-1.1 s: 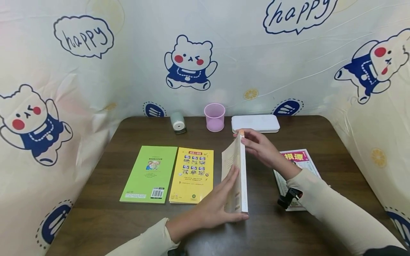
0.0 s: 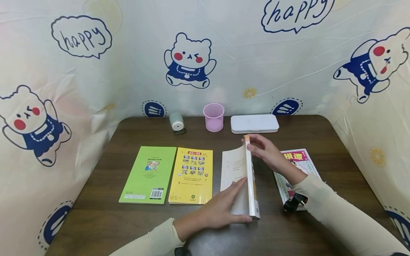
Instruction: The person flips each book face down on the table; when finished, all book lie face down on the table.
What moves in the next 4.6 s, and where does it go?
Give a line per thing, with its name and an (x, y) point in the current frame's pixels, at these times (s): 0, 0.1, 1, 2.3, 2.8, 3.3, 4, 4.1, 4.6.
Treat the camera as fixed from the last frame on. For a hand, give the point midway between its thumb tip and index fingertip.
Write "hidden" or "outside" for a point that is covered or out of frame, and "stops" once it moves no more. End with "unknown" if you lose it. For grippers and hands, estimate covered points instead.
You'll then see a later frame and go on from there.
left hand: (245, 196) (245, 198) (240, 214) (233, 209) stops
right hand: (239, 141) (240, 142) (247, 148) (251, 153) (249, 153) (250, 153) (255, 155) (257, 156) (262, 156)

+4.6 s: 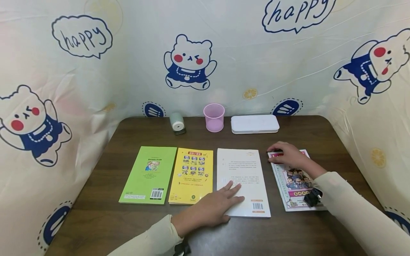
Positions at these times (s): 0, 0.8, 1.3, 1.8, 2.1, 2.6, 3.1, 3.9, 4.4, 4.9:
right hand: (262, 156) (279, 155) (286, 154) (290, 155) stops

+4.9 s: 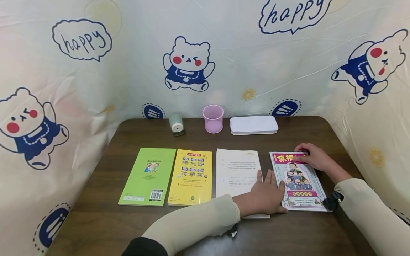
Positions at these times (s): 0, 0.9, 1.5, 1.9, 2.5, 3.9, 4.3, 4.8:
pale blue cartoon book with pink title: (297, 180) (296, 179) (295, 178) (293, 178) (288, 175) (281, 172) (280, 172) (277, 172)
left hand: (282, 198) (284, 192) (283, 185) (282, 184) (282, 182) (288, 184) (289, 185) (285, 185)
right hand: (290, 156) (289, 156) (286, 155) (283, 155) (276, 152) (272, 137) stops

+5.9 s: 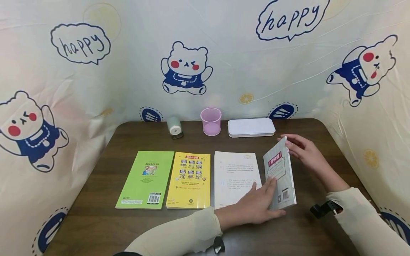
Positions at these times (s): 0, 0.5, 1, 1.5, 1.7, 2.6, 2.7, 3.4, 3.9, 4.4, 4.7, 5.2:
pale blue cartoon book with pink title: (280, 174) (280, 175) (284, 176) (286, 177) (286, 177) (289, 182) (289, 183) (292, 183) (289, 183) stops
left hand: (276, 194) (277, 196) (279, 196) (279, 198) (279, 199) (276, 207) stops
right hand: (277, 139) (277, 141) (283, 141) (285, 143) (287, 144) (287, 149) (287, 150) (294, 153) (290, 155) (286, 158) stops

